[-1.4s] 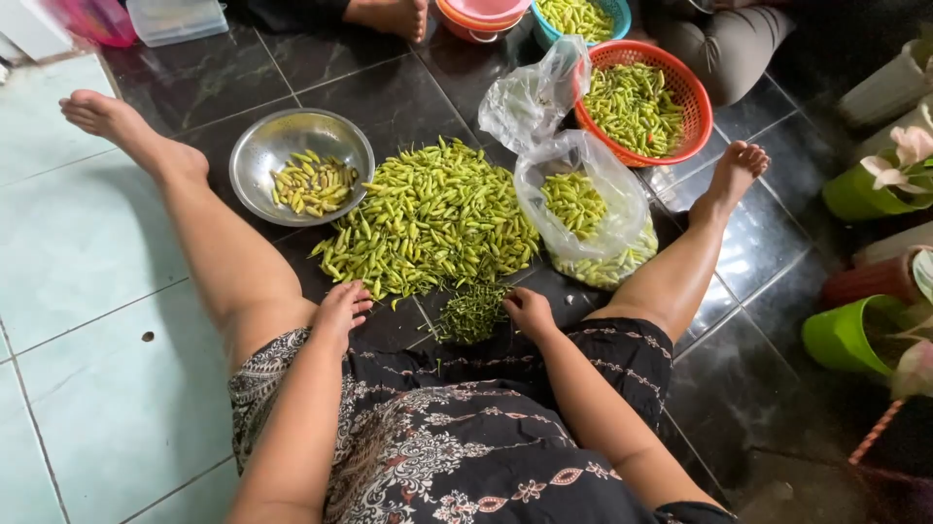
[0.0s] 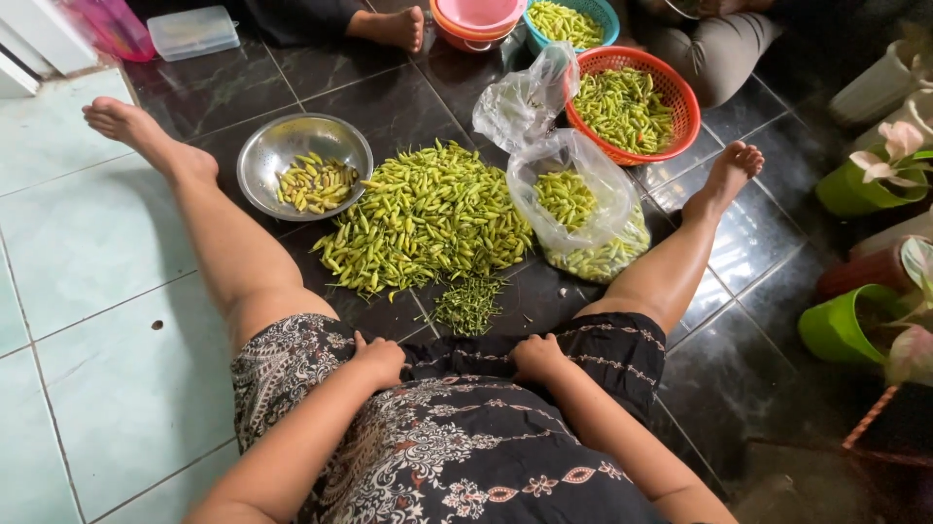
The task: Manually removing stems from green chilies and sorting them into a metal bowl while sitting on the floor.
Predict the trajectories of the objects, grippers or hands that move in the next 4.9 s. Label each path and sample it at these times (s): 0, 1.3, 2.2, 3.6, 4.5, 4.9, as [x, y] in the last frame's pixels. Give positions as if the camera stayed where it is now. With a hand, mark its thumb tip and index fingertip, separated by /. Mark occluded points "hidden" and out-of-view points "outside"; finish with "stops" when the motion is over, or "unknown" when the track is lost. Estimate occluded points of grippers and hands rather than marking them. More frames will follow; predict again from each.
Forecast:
small heap of chili stems: [468, 306] [468, 306] [481, 280] [482, 305] stops
left hand: [399, 378]/[393, 368] [417, 372]/[410, 374] [424, 387]/[417, 389] [323, 285]/[289, 266] [349, 289]/[325, 272] [332, 256]/[324, 252]
right hand: [513, 377]/[517, 365] [498, 378]/[503, 375] [443, 322]/[428, 294] [499, 343]/[496, 329] [472, 347]/[467, 331] [483, 332]/[481, 318]

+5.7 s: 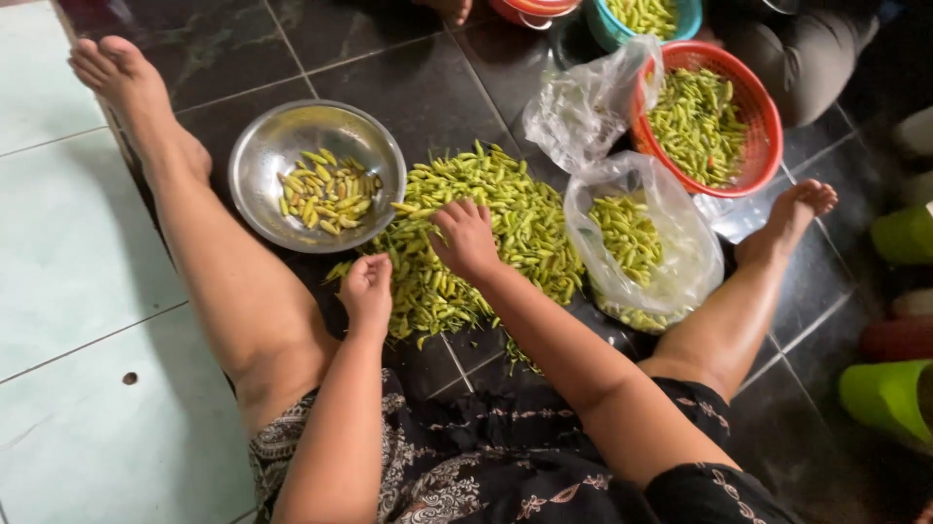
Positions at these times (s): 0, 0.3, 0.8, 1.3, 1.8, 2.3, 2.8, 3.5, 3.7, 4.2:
green chili: hidden hidden hidden hidden hidden [485, 273] [509, 299] hidden hidden hidden
left hand: [386, 261]/[388, 261] [382, 259]/[385, 259] [398, 263]/[399, 261] [399, 258]/[399, 258] [405, 259]/[404, 257] [399, 255]/[399, 254] [393, 255]/[394, 255] [384, 255]/[387, 256] [385, 255]/[387, 255] [493, 353]/[492, 336]
right hand: [431, 236]/[433, 221] [419, 220]/[420, 213] [467, 257]/[467, 247] [452, 257]/[452, 255] [464, 271]/[469, 265] [493, 267]/[485, 264] [519, 299]/[513, 286] [439, 274]/[433, 272] [428, 264]/[430, 267] [502, 324]/[509, 328]

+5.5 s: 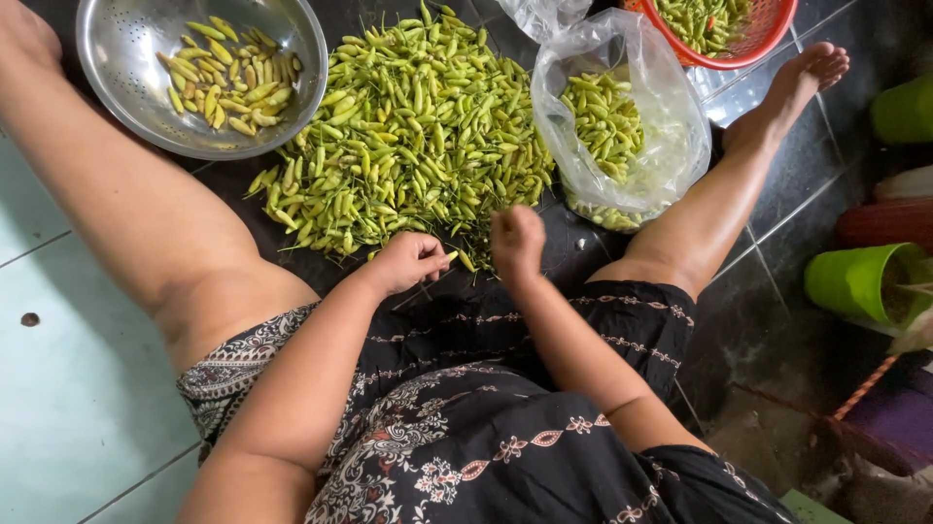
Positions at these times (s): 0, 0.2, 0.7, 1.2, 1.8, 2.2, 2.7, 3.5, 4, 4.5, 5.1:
green chili: [448, 258] [434, 244] [419, 241] hidden hidden hidden hidden hidden hidden hidden hidden
green chili: hidden hidden hidden hidden hidden hidden hidden hidden [458, 226] [440, 223] [427, 243]
handful of green chilies: hidden hidden hidden hidden hidden hidden [412, 260] [420, 244] [418, 238] [416, 232] hidden
left hand: [447, 263]/[445, 270] [428, 248]/[435, 244] [434, 248]/[436, 241] [439, 250]/[434, 250] [440, 248]/[439, 256] [443, 253]/[445, 261] [434, 246]/[440, 250] [446, 252]/[443, 253] [426, 231]/[428, 239] [443, 243]/[439, 231] [446, 252]/[443, 249]
right hand: [492, 212]/[501, 227] [478, 233]/[475, 230] [475, 203]/[470, 190] [443, 253]/[444, 242] [454, 239]/[454, 240] [487, 219]/[493, 219] [459, 224]/[464, 222] [451, 240]/[454, 246] [453, 232]/[458, 222] [453, 226]/[458, 219] [454, 243]/[462, 247]

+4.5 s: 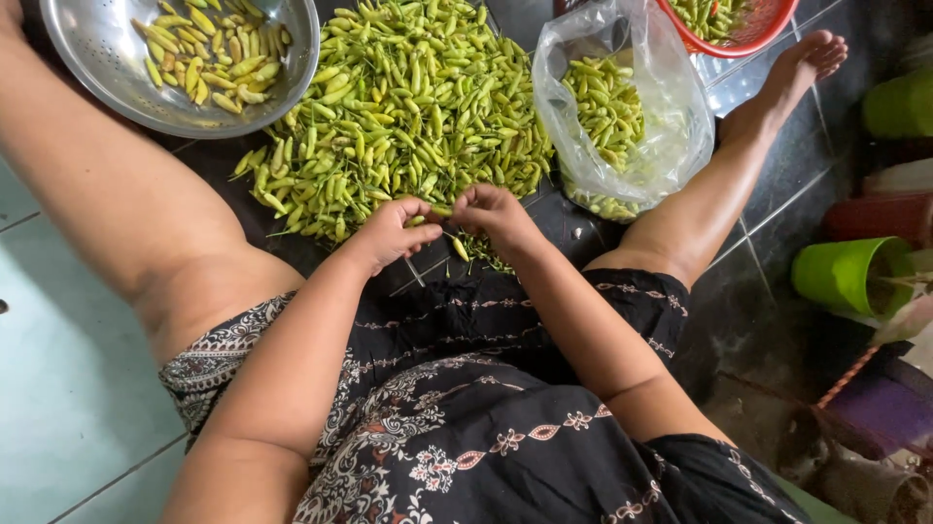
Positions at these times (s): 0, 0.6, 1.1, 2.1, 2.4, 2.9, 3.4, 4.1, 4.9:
yellowish chili: [461, 249] [461, 249] [456, 244] [446, 235] [436, 223] hidden hidden hidden hidden
green chili: [439, 213] [424, 233] [424, 220] hidden hidden hidden hidden hidden hidden
handful of green chilies: [414, 221] hidden hidden [417, 234] [406, 225] [297, 167] [343, 191] [399, 212] [349, 190]
left hand: [442, 233]/[437, 221] [444, 242]/[440, 239] [427, 223]/[430, 222] [434, 243]/[432, 247] [428, 235]/[423, 236] [275, 128]/[299, 129] [342, 152]/[356, 157] [430, 216]/[424, 211] [351, 161]/[354, 158]
right hand: [452, 215]/[457, 208] [452, 233]/[460, 237] [454, 246]/[462, 242] [455, 228]/[460, 233] [481, 216]/[489, 218] [480, 241]/[480, 236] [434, 202]/[442, 200] [438, 217]/[438, 216] [437, 238]/[439, 224]

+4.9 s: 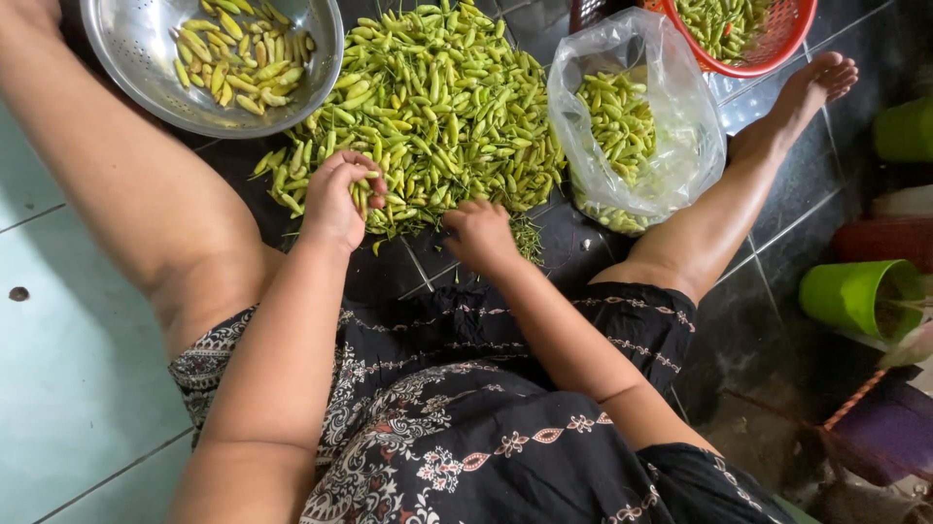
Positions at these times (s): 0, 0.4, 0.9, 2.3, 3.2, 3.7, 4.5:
handful of green chilies: [363, 194] [362, 194] [400, 208] [403, 208] [386, 206] [399, 217] [387, 196]
left hand: [367, 165]/[369, 162] [363, 163]/[364, 162] [432, 215]/[426, 208] [425, 192]/[416, 198] [396, 175]/[396, 174] [422, 189]/[419, 188] [396, 177]/[398, 175]
right hand: [447, 244]/[449, 231] [396, 209]/[403, 209] [437, 202]/[444, 205] [432, 206]/[436, 215] [432, 188]/[437, 194] [452, 182]/[456, 183] [474, 235]/[477, 229]

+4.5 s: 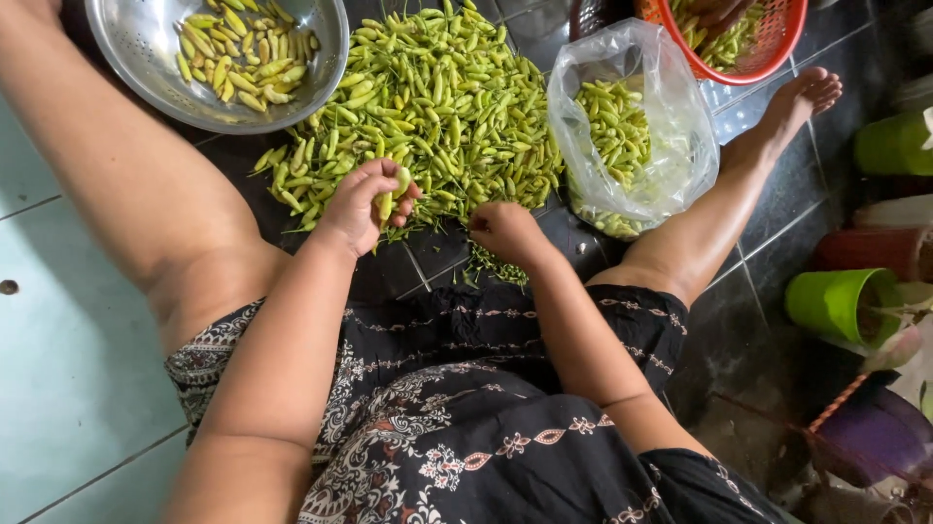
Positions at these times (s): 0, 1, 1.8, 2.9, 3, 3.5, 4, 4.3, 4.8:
handful of green chilies: [391, 195] [407, 216] [374, 197] [398, 203] [399, 203] [380, 200] [385, 203] [386, 203] [386, 213]
green chili: hidden hidden hidden hidden hidden hidden [453, 159] [452, 138] [419, 177]
left hand: [400, 177]/[402, 175] [431, 205]/[427, 202] [377, 167]/[372, 163] [429, 205]/[420, 202] [429, 205]/[421, 204] [391, 171]/[400, 165] [400, 169]/[401, 173] [402, 171]/[401, 174] [409, 169]/[406, 176]
right hand: [474, 237]/[477, 230] [437, 215]/[443, 212] [450, 201]/[452, 202] [432, 195]/[435, 200] [439, 193]/[439, 199] [441, 188]/[437, 183] [434, 146]/[430, 141] [458, 131]/[456, 129] [425, 181]/[429, 167]

